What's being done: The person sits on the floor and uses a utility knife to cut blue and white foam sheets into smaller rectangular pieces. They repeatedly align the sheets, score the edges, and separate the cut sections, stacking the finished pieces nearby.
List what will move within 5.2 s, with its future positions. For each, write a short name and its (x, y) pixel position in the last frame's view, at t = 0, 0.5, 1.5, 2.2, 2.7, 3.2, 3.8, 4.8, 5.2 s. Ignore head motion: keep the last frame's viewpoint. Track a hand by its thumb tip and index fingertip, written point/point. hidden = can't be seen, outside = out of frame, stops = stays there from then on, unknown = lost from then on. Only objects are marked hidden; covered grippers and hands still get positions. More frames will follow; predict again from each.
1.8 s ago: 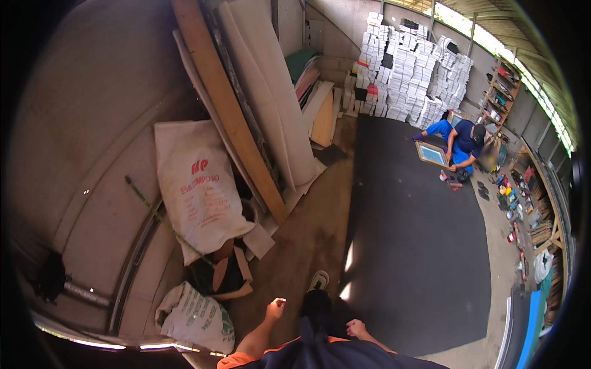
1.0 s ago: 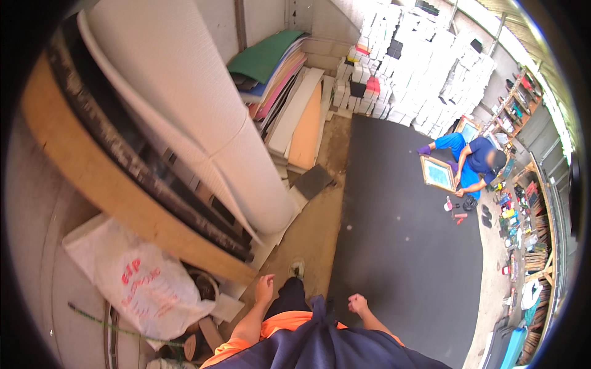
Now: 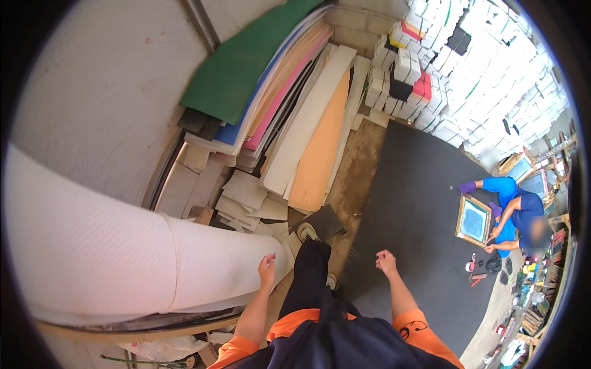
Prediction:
long white foam strip: (307, 118) (307, 118) (299, 139) (324, 129) (326, 115) (323, 104) (245, 215) outside outside
long peach foam strips: (321, 143) (321, 143) (322, 160) (308, 135) (308, 123) (292, 112) (194, 208) outside outside
left hand: (272, 259)/(274, 255) (285, 201)/(284, 196) (280, 183)/(269, 171) (309, 180)/(297, 179) (307, 167)/(288, 161) (291, 144)/(273, 148) (164, 303)/(154, 296) outside outside
right hand: (381, 255)/(378, 256) (352, 200)/(351, 201) (327, 188)/(330, 189) (333, 172)/(332, 176) (331, 153)/(336, 156) (324, 126)/(324, 130) (307, 142)/(305, 148) (251, 318)/(257, 322) outside

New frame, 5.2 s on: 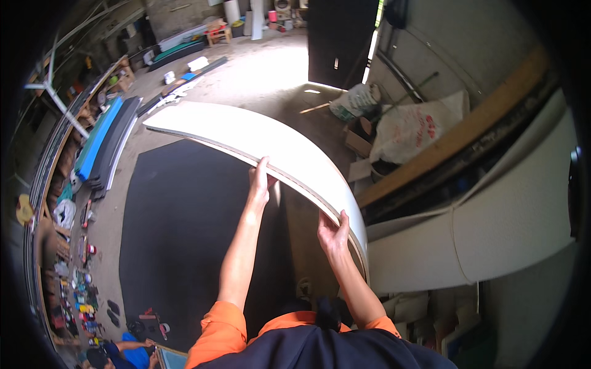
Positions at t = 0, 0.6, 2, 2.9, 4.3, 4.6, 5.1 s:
long white foam strip: (282, 150) (226, 115) (232, 56) (205, 52) (187, 82) (189, 90) (196, 89)
long peach foam strips: (288, 181) (239, 138) (224, 51) (198, 51) (183, 81) (185, 89) (191, 88)
left hand: (268, 156)/(275, 160) (210, 121)/(213, 120) (234, 47)/(234, 49) (197, 49)/(198, 51) (177, 82)/(177, 84) (176, 92)/(176, 96) (182, 79)/(182, 82)
right hand: (345, 211)/(336, 207) (294, 118)/(287, 121) (282, 39)/(283, 42) (231, 36)/(231, 38) (203, 67)/(203, 68) (201, 79)/(201, 80) (198, 73)/(198, 75)

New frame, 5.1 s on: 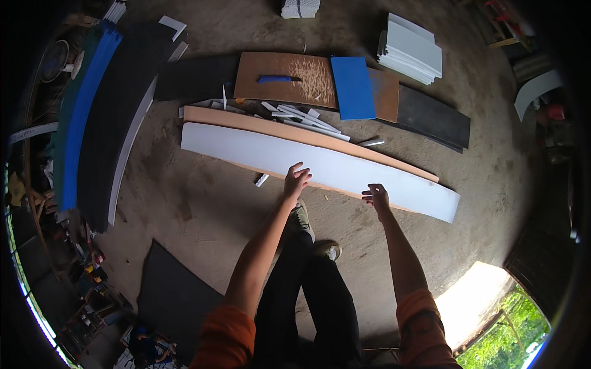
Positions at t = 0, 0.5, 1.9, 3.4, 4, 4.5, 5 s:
left hand: (309, 171)/(304, 164) (344, 226)/(344, 216) (522, 118)/(519, 116) (472, 19)/(466, 17) (434, 5)/(428, 6) (395, 17)/(389, 19) (360, 54)/(356, 59)
right hand: (372, 186)/(368, 187) (436, 244)/(432, 240) (535, 128)/(532, 128) outside outside outside (253, 77)/(252, 79)

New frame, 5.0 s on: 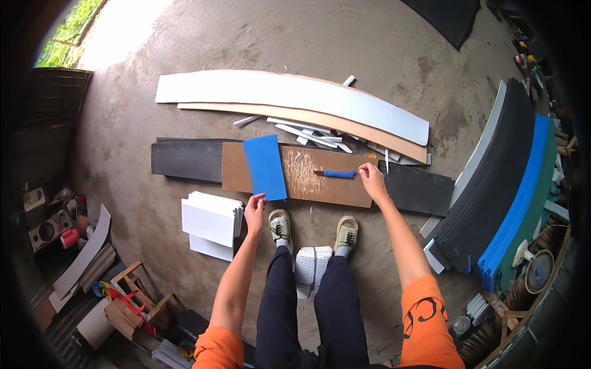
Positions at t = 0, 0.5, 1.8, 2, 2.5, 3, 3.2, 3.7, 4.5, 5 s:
long white foam strip: (297, 94) (306, 92) (287, 49) (280, 50) (336, 77) (522, 151) (520, 156) (396, 101) (393, 167) (359, 157)
left hand: (262, 197)/(265, 193) (299, 112)/(294, 109) (280, 125)/(272, 101) (246, 162)/(243, 126) (328, 215)/(328, 188) (361, 191)/(363, 180) (373, 185)/(376, 174) (304, 144)/(303, 140) (358, 158)/(359, 156) (317, 165)/(314, 161)
right hand: (362, 170)/(363, 169) (341, 117)/(345, 104) (354, 116)/(373, 87) (370, 151)/(393, 111) (387, 201)/(412, 175) (469, 271)/(490, 251) (484, 239)/(498, 226) (377, 155)/(381, 152) (409, 194)/(410, 191) (383, 179)/(383, 175)

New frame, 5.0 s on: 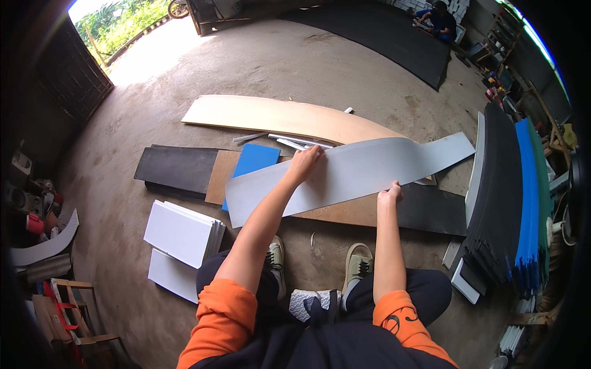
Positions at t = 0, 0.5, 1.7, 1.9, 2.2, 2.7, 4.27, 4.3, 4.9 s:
long white foam strip: (365, 168) (349, 167) (334, 151) (347, 166) (357, 184) (345, 188) (354, 175) stops
blue rectangular template: (252, 164) (252, 164) (252, 164) (252, 164) (252, 164) (252, 164) (269, 180) (269, 182) (264, 180)
blue-handled knife: (342, 187) (342, 187) (377, 176) (392, 190) (398, 203) (321, 176) (358, 185) stops
left hand: (323, 155)/(319, 154) (241, 177)/(228, 178) (201, 140)/(193, 141) (226, 153)/(217, 152) (247, 173)/(240, 174) (238, 182)/(230, 187) (242, 190)/(239, 192) (243, 190)/(241, 192) (243, 187)/(239, 185)
right hand: (396, 180)/(394, 178) (369, 175)/(368, 174) (373, 163)/(376, 164) (385, 179)/(391, 179) (395, 194)/(399, 196) (315, 190)/(328, 183) (319, 184)/(331, 169) stops

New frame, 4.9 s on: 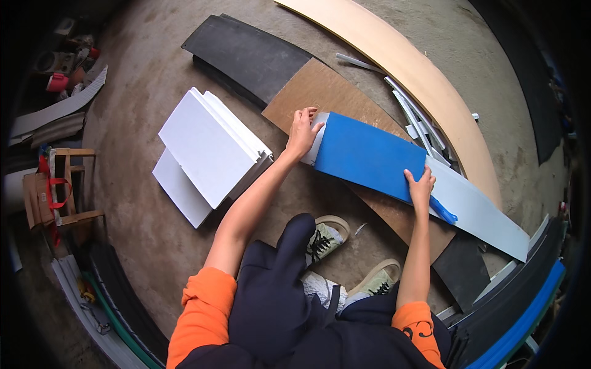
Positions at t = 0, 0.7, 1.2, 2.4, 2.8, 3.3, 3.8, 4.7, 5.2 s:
blue rectangular template: (371, 157) (366, 152) (364, 151) (381, 155) (378, 157) (391, 159) (399, 158) (399, 158) (393, 150)
blue-handled knife: (441, 210) (441, 210) (441, 210) (441, 210) (441, 210) (441, 210) (441, 210) (439, 193) (417, 158)
left hand: (320, 121)/(315, 114) (317, 143)/(315, 128) (307, 167)/(320, 136) (302, 164)/(317, 139) (301, 164)/(316, 139) (347, 179)/(350, 136) (393, 201)/(411, 163) (385, 193)/(402, 155) (389, 194)/(404, 157)
right hand: (406, 171)/(428, 164) (400, 168)/(422, 160) (404, 172)/(420, 160) (404, 179)/(416, 167) (402, 178)/(415, 168) (403, 177)/(416, 168) (399, 179)/(413, 171) (428, 195)/(434, 192) (411, 166)/(415, 166)

